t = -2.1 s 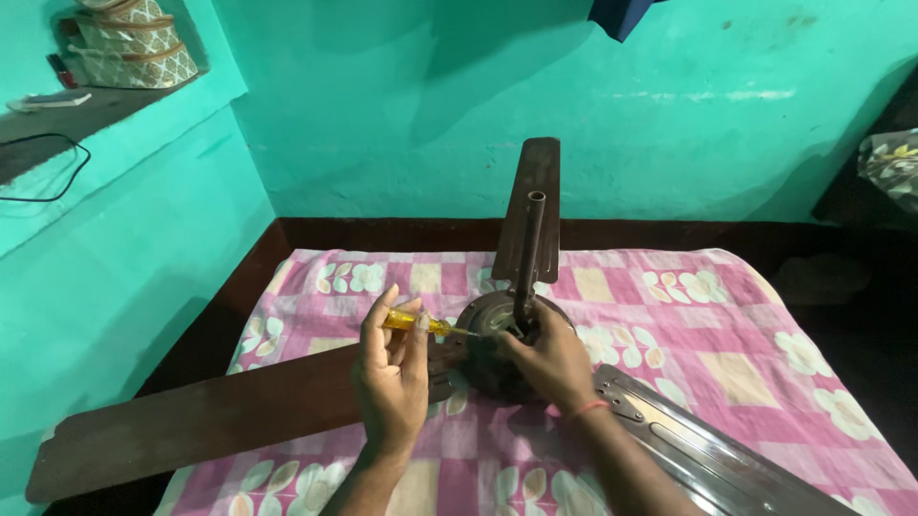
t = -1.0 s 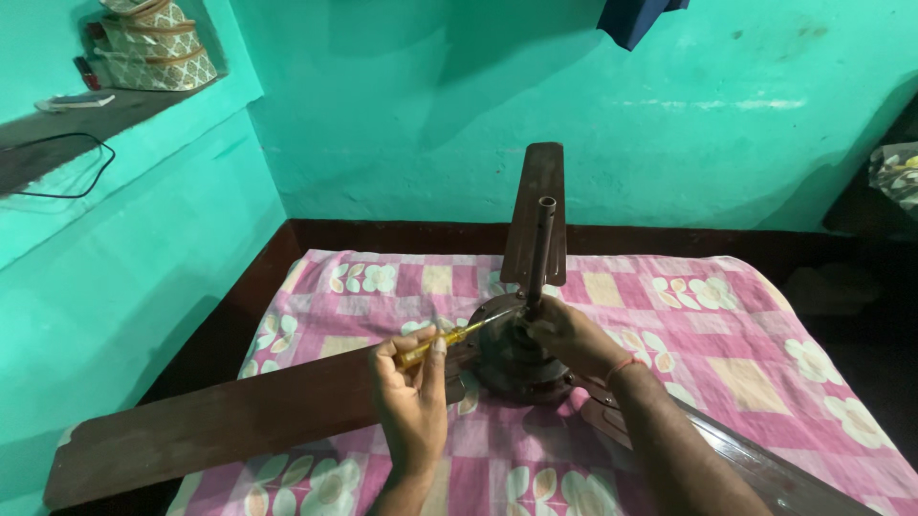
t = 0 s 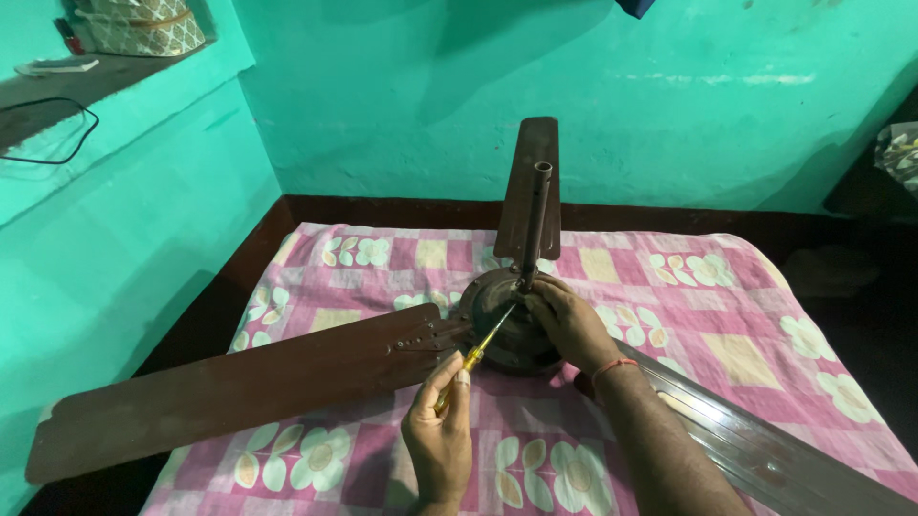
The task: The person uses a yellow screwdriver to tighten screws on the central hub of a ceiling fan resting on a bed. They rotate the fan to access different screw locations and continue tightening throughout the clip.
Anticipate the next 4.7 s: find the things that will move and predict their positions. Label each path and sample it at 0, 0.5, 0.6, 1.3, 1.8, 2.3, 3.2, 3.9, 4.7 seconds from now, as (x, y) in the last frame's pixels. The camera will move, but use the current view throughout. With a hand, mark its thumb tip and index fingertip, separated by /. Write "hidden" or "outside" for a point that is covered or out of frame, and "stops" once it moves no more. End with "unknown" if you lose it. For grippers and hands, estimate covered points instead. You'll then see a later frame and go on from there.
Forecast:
yellow-handled screwdriver: (475, 357) (480, 357) (479, 356) (487, 357) (486, 354) (491, 354) stops
left hand: (464, 378)/(459, 357) (467, 382)/(462, 362) (464, 382)/(462, 362) (475, 388)/(472, 368) (465, 379)/(475, 367) (489, 378)/(484, 357) (485, 377)/(479, 363) (481, 378)/(478, 366) (497, 379)/(485, 356)

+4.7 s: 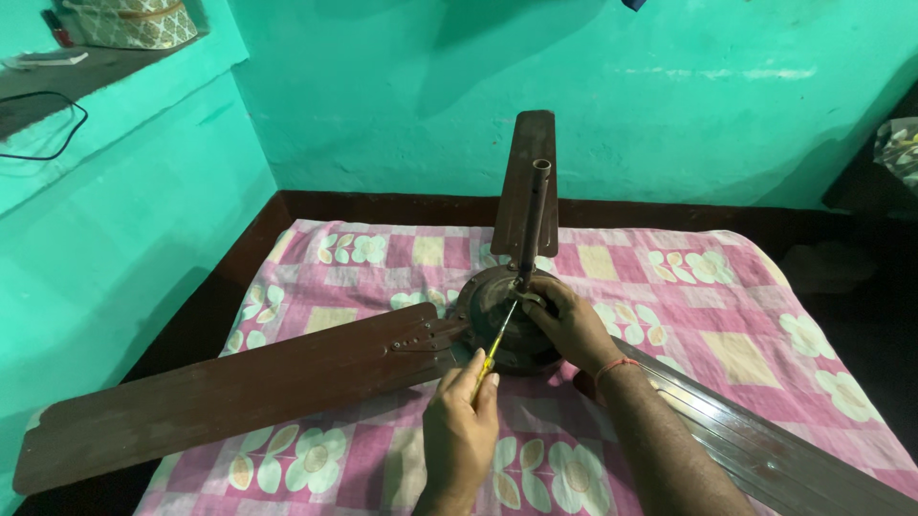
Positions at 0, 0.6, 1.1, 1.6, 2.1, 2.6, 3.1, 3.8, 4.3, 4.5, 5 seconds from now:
yellow-handled screwdriver: (491, 357) (488, 351) (489, 345) (487, 345) (483, 345) (484, 354) (485, 401) stops
left hand: (494, 377)/(481, 353) (486, 358)/(477, 344) (487, 370)/(480, 345) (485, 360)/(480, 343) (483, 362)/(475, 343) (477, 382)/(468, 355) (475, 349)/(470, 335) (520, 277)/(513, 273) (517, 276)/(511, 283) (519, 280)/(510, 284) (517, 254)/(496, 222)
right hand: (525, 305)/(523, 285) (525, 306)/(524, 285) (524, 305)/(522, 286) (524, 303)/(522, 284) (524, 304)/(521, 283) (525, 307)/(522, 283) (541, 269)/(526, 262) (532, 266)/(519, 271) (532, 267)/(519, 272) (532, 266)/(520, 279) (568, 249)/(563, 240)

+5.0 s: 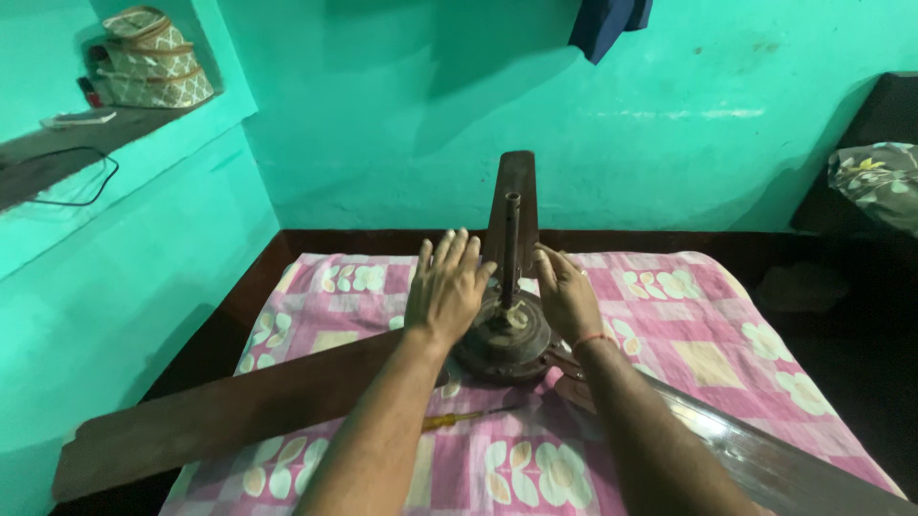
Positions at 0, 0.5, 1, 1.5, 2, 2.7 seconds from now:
left hand: (492, 264)/(473, 237) (495, 284)/(453, 242) (499, 286)/(453, 246) (490, 280)/(456, 251) (490, 282)/(457, 255) unknown
right hand: (540, 257)/(536, 250) (528, 301)/(521, 279) (537, 324)/(517, 286) (543, 329)/(516, 287) (522, 306)/(516, 287) (524, 310)/(512, 293)

